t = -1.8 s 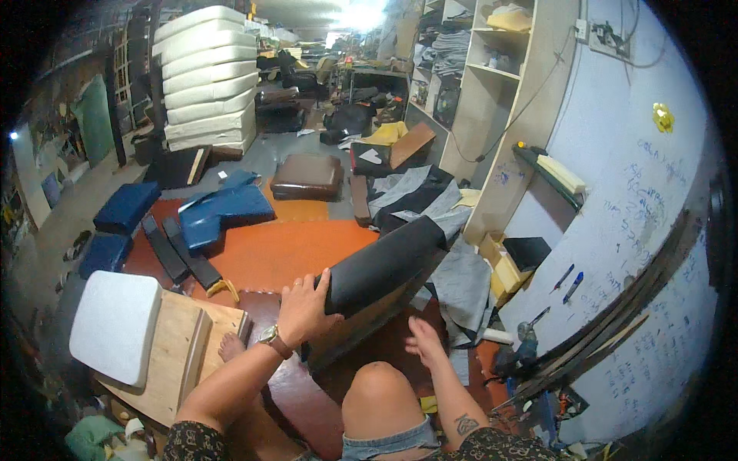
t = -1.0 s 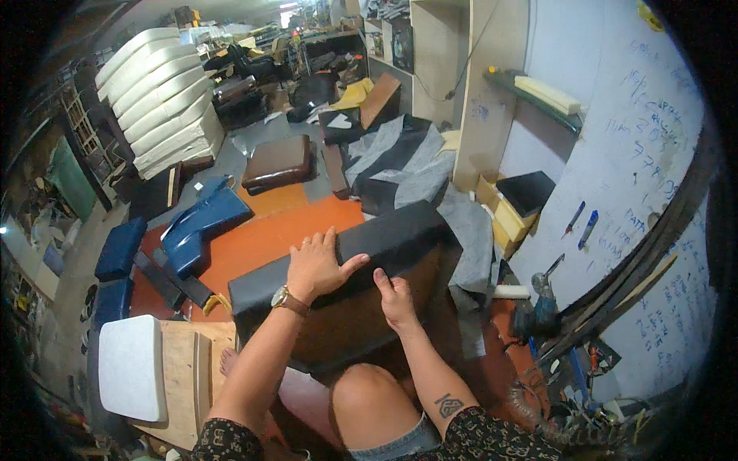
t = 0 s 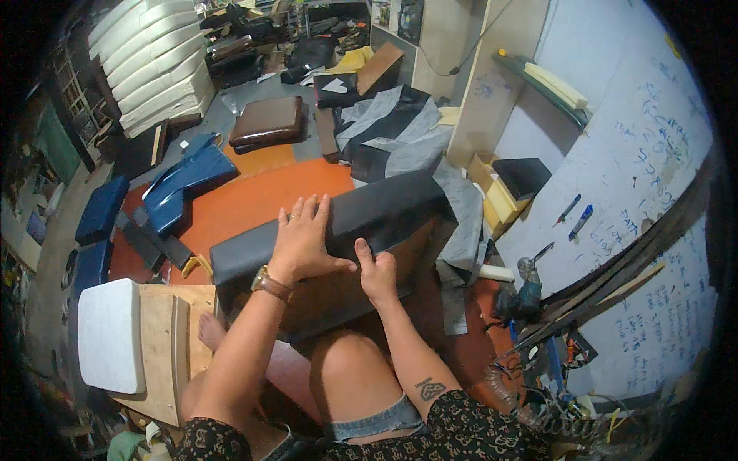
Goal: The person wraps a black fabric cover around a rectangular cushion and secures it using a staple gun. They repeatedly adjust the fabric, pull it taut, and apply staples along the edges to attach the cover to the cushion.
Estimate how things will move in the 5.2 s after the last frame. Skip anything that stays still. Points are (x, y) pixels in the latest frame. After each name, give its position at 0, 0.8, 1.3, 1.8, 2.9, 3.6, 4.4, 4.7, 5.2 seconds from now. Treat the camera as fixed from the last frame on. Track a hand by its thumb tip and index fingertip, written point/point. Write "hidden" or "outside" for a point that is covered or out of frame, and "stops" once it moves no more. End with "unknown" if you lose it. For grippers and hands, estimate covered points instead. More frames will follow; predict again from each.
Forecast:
cushion with black cover and wooden base: (338, 256) (340, 253) (338, 253) (332, 254) (355, 259) (333, 254) stops
yellow pneumatic staple gun: hidden hidden (431, 364) (406, 285) hidden (414, 340) (434, 295) (467, 250) (435, 258)
left hand: (351, 265)/(322, 196) (338, 238)/(312, 190) (336, 233)/(312, 184) (336, 236)/(312, 189) (371, 246)/(331, 196) (401, 222)/(372, 177) (407, 226)/(383, 182) (409, 220)/(389, 181) (394, 206)/(391, 181)
right hand: (358, 239)/(356, 262) (371, 275)/(375, 271) (430, 367)/(443, 364) (392, 297)/(399, 295) (427, 221)/(413, 217) (404, 240)/(395, 241) (421, 310)/(423, 303) (453, 252)/(450, 258) (413, 264)/(418, 267)

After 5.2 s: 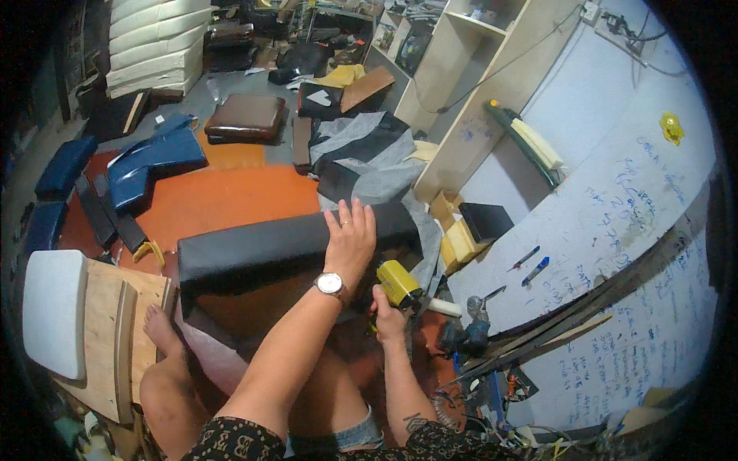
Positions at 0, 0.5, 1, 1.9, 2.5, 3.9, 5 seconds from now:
cushion with black cover and wooden base: (295, 273) (308, 279) (302, 276) (284, 267) (279, 262) (278, 252) (273, 259)
yellow pneumatic staple gun: (395, 286) (358, 321) hidden hidden (377, 365) (279, 281) (248, 291)
left hand: (364, 230)/(366, 206) (239, 299)/(234, 216) (278, 260)/(248, 217) (246, 260)/(223, 204) (254, 251)/(236, 202) (238, 230)/(238, 206) (207, 267)/(212, 217)
right hand: (372, 288)/(375, 292) (347, 329)/(355, 327) (291, 279)/(276, 279) (266, 265)/(265, 271) (358, 386)/(378, 375) (270, 290)/(280, 287) (239, 305)/(252, 295)

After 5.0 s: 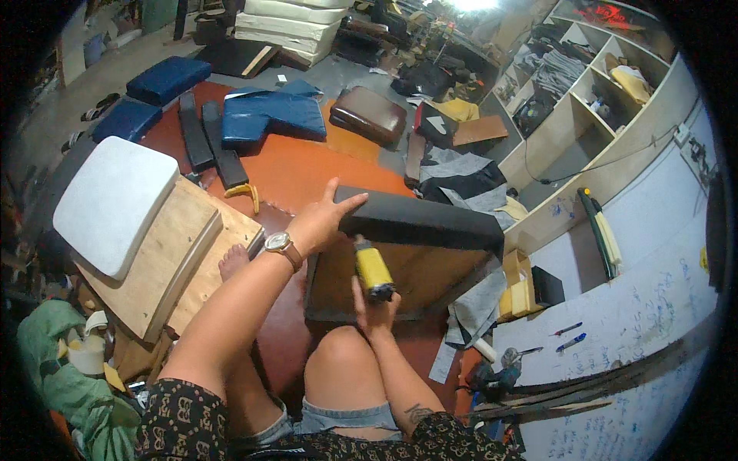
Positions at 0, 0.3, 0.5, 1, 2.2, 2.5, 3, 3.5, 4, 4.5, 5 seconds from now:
cushion with black cover and wooden base: (404, 254) (407, 261) (421, 280) (411, 264) (384, 220) (375, 259) (430, 269) (393, 303) (398, 328) (399, 335) (402, 333)
yellow pneumatic staple gun: (372, 272) (401, 325) hidden hidden hidden hidden hidden hidden hidden hidden hidden
left hand: (335, 236)/(362, 196) (354, 249)/(361, 199) (341, 293)/(354, 239) (389, 179)/(357, 170) (316, 259)/(307, 231) (288, 218)/(278, 167) (335, 230)/(344, 178) (300, 295)/(332, 253) (434, 362)/(463, 352) (427, 369)/(455, 361) (438, 364)/(461, 355)
right hand: (352, 280)/(364, 276) (392, 336)/(404, 325) (388, 378)/(402, 373) (424, 333)/(418, 331) (456, 236)/(490, 207) (433, 313)/(480, 281) (472, 318)/(502, 300) (443, 357)/(477, 319) (457, 366)/(459, 364) (451, 377)/(454, 378) (479, 359)/(455, 362)

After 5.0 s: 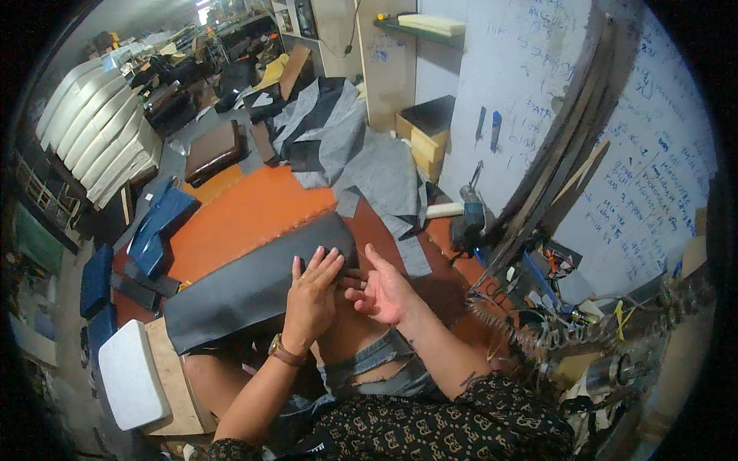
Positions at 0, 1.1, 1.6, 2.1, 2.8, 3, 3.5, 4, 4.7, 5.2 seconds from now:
cushion with black cover and wooden base: (259, 290) (259, 296) (266, 292) (253, 265) (254, 250) (254, 255) (257, 256) (264, 260) (261, 276) (257, 279)
yellow pneumatic staple gun: hidden hidden hidden (406, 313) (393, 292) (376, 242) (367, 217) (412, 267) hidden hidden
left hand: (329, 284)/(342, 260) (355, 220)/(346, 225) (363, 255)/(348, 209) (337, 213)/(319, 170) (328, 198)/(315, 161) (330, 198)/(315, 162) (321, 186)/(320, 165) (352, 207)/(339, 171) (216, 259)/(212, 274) (210, 263)/(208, 275)
right hand: (365, 247)/(346, 269) (364, 255)/(361, 262) (372, 258)/(368, 268) (412, 324)/(419, 310) (385, 307)/(388, 307) (363, 262)/(369, 257) (349, 230)/(353, 224) (401, 280)/(406, 278) (338, 177)/(353, 162) (297, 211)/(313, 213)

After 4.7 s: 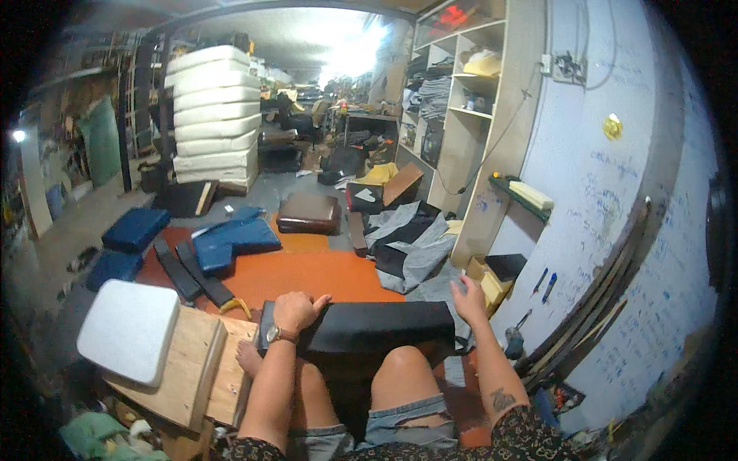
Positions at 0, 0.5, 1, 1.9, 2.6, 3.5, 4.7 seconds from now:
right hand: (450, 285)/(459, 280) (413, 296)/(417, 304) (413, 296)/(415, 302) (417, 296)/(418, 302) stops

